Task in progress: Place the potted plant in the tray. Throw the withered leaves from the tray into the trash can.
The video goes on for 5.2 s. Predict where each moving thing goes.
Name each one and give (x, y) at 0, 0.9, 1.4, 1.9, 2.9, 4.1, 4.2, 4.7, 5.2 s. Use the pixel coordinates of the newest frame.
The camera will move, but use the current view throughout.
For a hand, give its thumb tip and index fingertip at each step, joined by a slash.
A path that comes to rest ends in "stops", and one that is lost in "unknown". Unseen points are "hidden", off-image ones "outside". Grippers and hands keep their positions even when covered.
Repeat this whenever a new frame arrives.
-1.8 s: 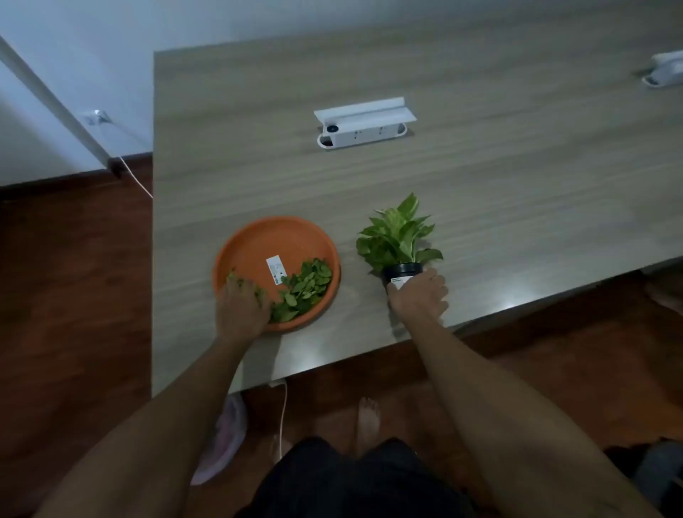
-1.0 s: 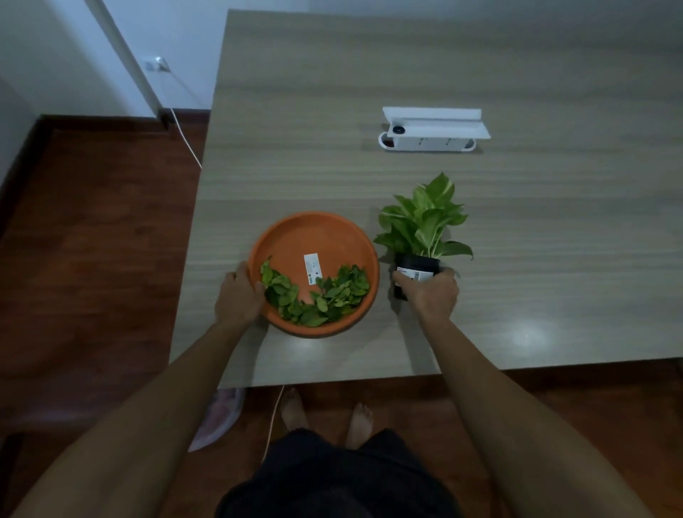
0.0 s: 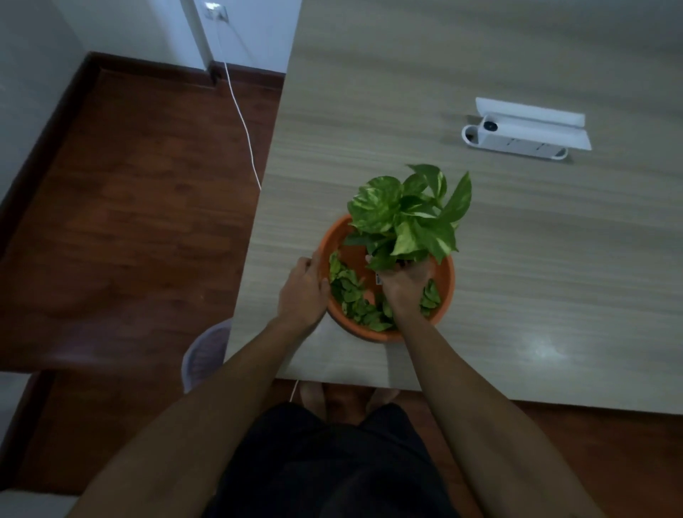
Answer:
large bunch of loose green leaves: (363, 304) (372, 312) (374, 302) (372, 283) (228, 335) (236, 368) stops
left hand: (327, 276)/(321, 246) (372, 278)/(364, 255) (358, 307)/(369, 272) (357, 287)/(350, 275) (207, 382)/(198, 378) (194, 387)/(193, 385) (192, 387)/(192, 385) (180, 386)/(179, 381) (181, 391)/(178, 386)
right hand: (372, 258)/(401, 245) (382, 296)/(404, 276) (386, 316)/(392, 283) (394, 284)/(403, 278) (232, 366)/(227, 362) (206, 377)/(216, 376) (204, 376)/(211, 377) (194, 370)/(205, 370) (195, 374)/(204, 373)

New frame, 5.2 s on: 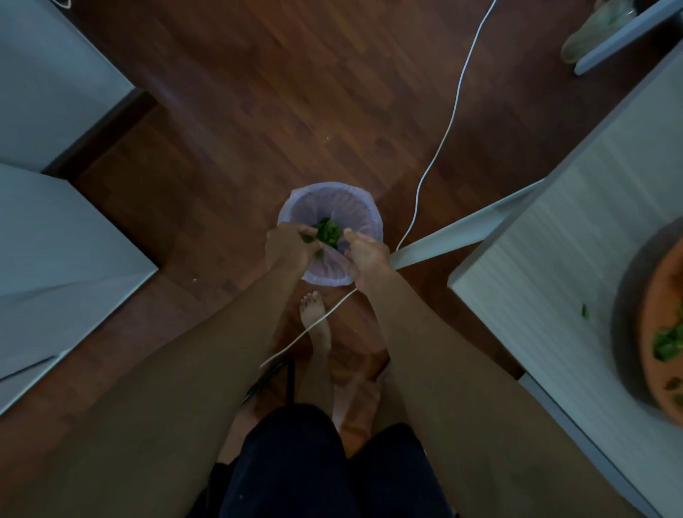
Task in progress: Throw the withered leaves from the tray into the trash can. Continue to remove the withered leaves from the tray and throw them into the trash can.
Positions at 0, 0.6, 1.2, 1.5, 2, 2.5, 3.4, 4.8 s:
small bunch of loose green leaves: (669, 342) (669, 342) (669, 342) (669, 342) (679, 339) outside outside (681, 381)
left hand: (320, 242)/(315, 232) (353, 193)/(342, 186) (593, 301)/(574, 269) (602, 343)/(605, 304) (627, 321)/(629, 326) outside outside (682, 370)/(682, 366)
right hand: (342, 236)/(343, 238) (388, 169)/(380, 180) outside outside outside outside outside outside

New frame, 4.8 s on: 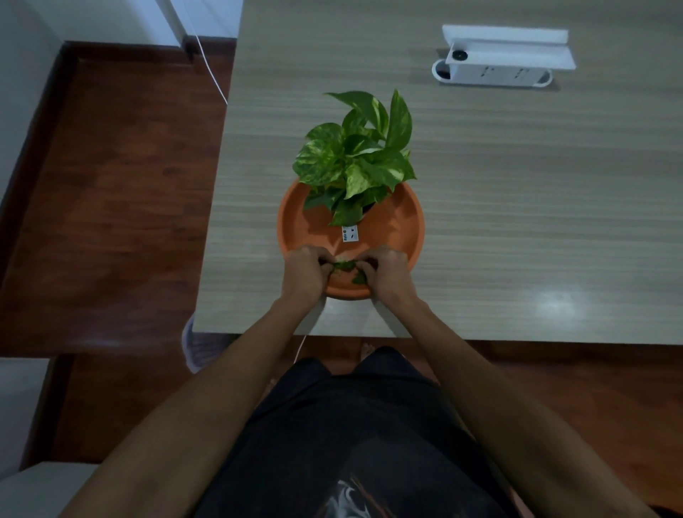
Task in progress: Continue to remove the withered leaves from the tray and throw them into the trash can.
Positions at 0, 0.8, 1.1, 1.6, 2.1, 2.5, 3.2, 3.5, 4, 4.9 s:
small bunch of loose green leaves: (347, 268) (340, 268) (342, 268) (346, 267) (285, 257) (204, 291) (215, 346) (229, 347) stops
left hand: (328, 267)/(333, 263) (342, 285)/(337, 248) unknown
right hand: (362, 265)/(359, 262) (354, 281)/(363, 247) unknown

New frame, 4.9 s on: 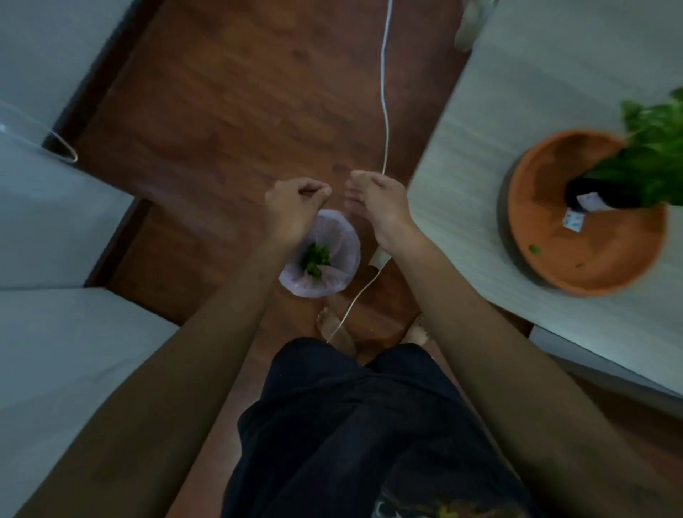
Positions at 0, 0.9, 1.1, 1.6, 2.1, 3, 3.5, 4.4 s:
small green leaf scrap: (535, 250) hidden hidden hidden (513, 228) hidden hidden hidden
left hand: (327, 187)/(327, 187) (568, 290)/(554, 249) (579, 293)/(539, 267) (547, 281)/(548, 275) (545, 243)/(540, 234) (301, 251)/(301, 252) (411, 177)/(411, 174) (549, 262)/(527, 250)
right hand: (352, 178)/(348, 178) (596, 284)/(602, 268) (582, 300)/(592, 283) (575, 308)/(584, 305) (582, 269)/(579, 267) (327, 256)/(323, 264) (466, 221)/(466, 224) (589, 274)/(591, 271)

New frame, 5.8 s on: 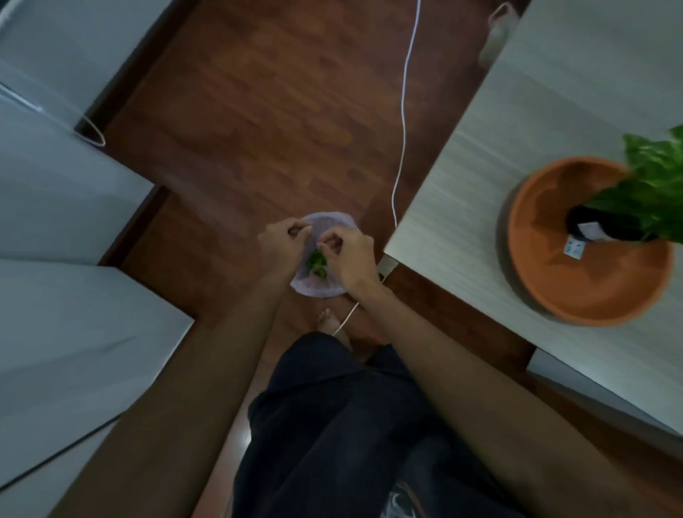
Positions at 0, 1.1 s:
left hand: (309, 229)/(308, 229) (294, 239)/(296, 246)

